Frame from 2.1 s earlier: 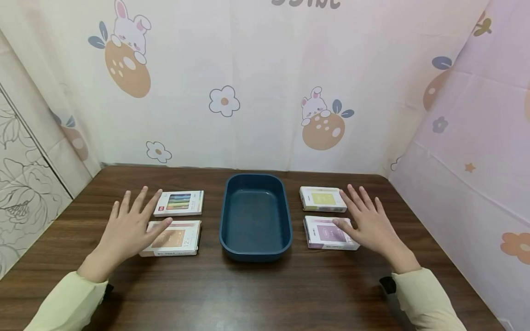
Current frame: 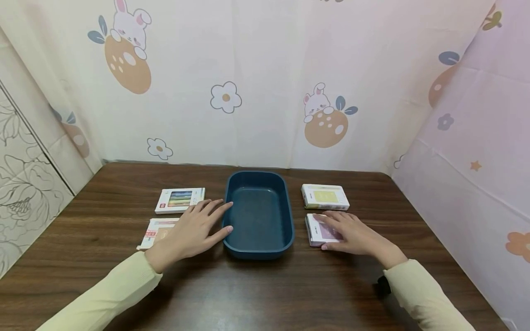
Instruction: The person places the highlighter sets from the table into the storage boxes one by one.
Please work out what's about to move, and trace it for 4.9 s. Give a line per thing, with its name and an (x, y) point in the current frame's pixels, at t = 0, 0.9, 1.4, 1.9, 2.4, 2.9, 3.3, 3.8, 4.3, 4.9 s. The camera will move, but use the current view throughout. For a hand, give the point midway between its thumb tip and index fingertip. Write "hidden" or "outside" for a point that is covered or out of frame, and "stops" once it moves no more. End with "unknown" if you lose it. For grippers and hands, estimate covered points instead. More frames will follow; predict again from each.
purple highlighter box: (330, 230) (329, 227) (327, 213) (316, 201) (310, 192) (293, 187) (276, 187) (261, 187) (256, 192) (255, 199)
right hand: (328, 232) (326, 229) (324, 215) (313, 204) (307, 195) (289, 190) (271, 189) (256, 189) (250, 194) (249, 200)

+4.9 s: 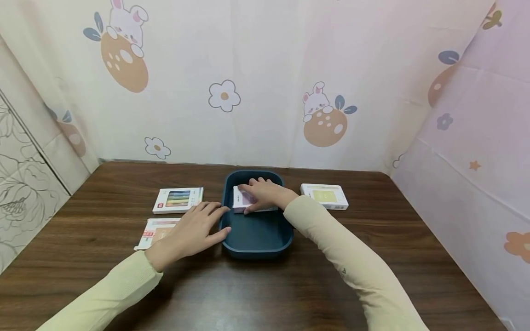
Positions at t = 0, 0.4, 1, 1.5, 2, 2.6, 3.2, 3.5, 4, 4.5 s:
right hand: (248, 200) (248, 198) (248, 199) (251, 194) (263, 190) (288, 185) (312, 187) (318, 191) (323, 194) (323, 195)

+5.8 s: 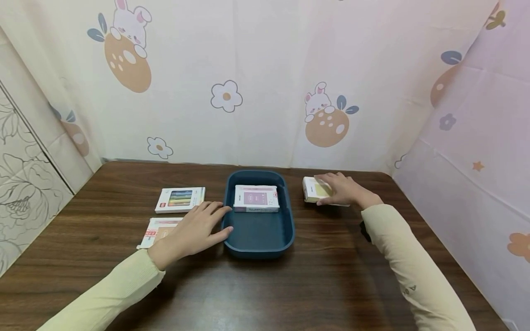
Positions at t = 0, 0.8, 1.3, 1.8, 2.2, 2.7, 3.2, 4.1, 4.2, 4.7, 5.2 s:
yellow highlighter box: (325, 190) (316, 184) (303, 186) (286, 189) (270, 191) (259, 189) stops
right hand: (325, 190) (316, 185) (303, 187) (285, 189) (269, 192) (257, 189) (252, 192) (253, 192) (254, 192) (263, 183) (281, 188)

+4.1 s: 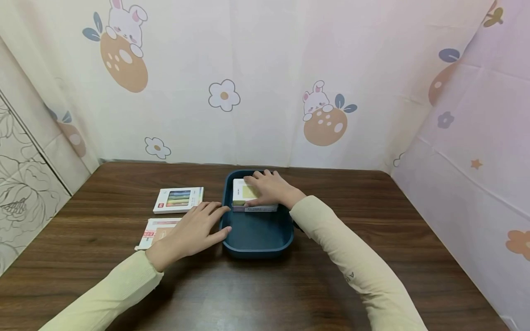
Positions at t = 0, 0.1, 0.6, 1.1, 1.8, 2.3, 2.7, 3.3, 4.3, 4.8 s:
orange highlighter box: (161, 232) (161, 232) (161, 232) (161, 232) (161, 232) (161, 232) (161, 232) (161, 232) (173, 234) (173, 233)
left hand: (237, 220) (237, 220) (237, 220) (237, 220) (238, 220) (229, 215) (212, 217) (196, 230) (194, 236) (195, 234)
right hand: (252, 192) (252, 191) (261, 183) (279, 187) (290, 207) (290, 211) stops

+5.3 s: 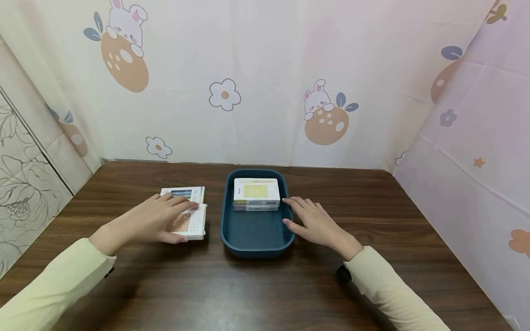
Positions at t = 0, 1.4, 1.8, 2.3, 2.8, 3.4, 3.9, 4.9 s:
orange highlighter box: (178, 222) (237, 212) (252, 210) (257, 219) (257, 224) stops
left hand: (200, 224) (259, 213) (273, 212) (277, 220) (279, 226) (279, 226) (279, 226) (277, 221)

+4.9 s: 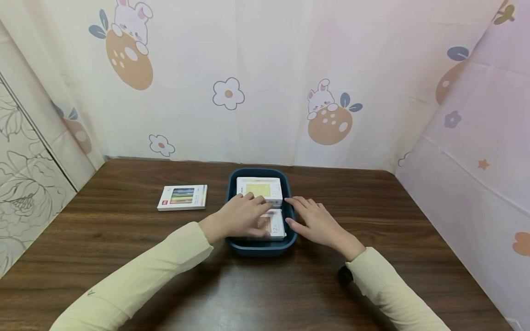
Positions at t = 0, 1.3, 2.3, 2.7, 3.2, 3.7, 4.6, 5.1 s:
multicolor highlighter box: (182, 197) (182, 197) (184, 198) (184, 198) (184, 198) (185, 196) (199, 186) (215, 192)
left hand: (279, 221) (221, 189) (202, 197) (202, 198) (202, 198) (202, 197) (215, 188) (231, 195)

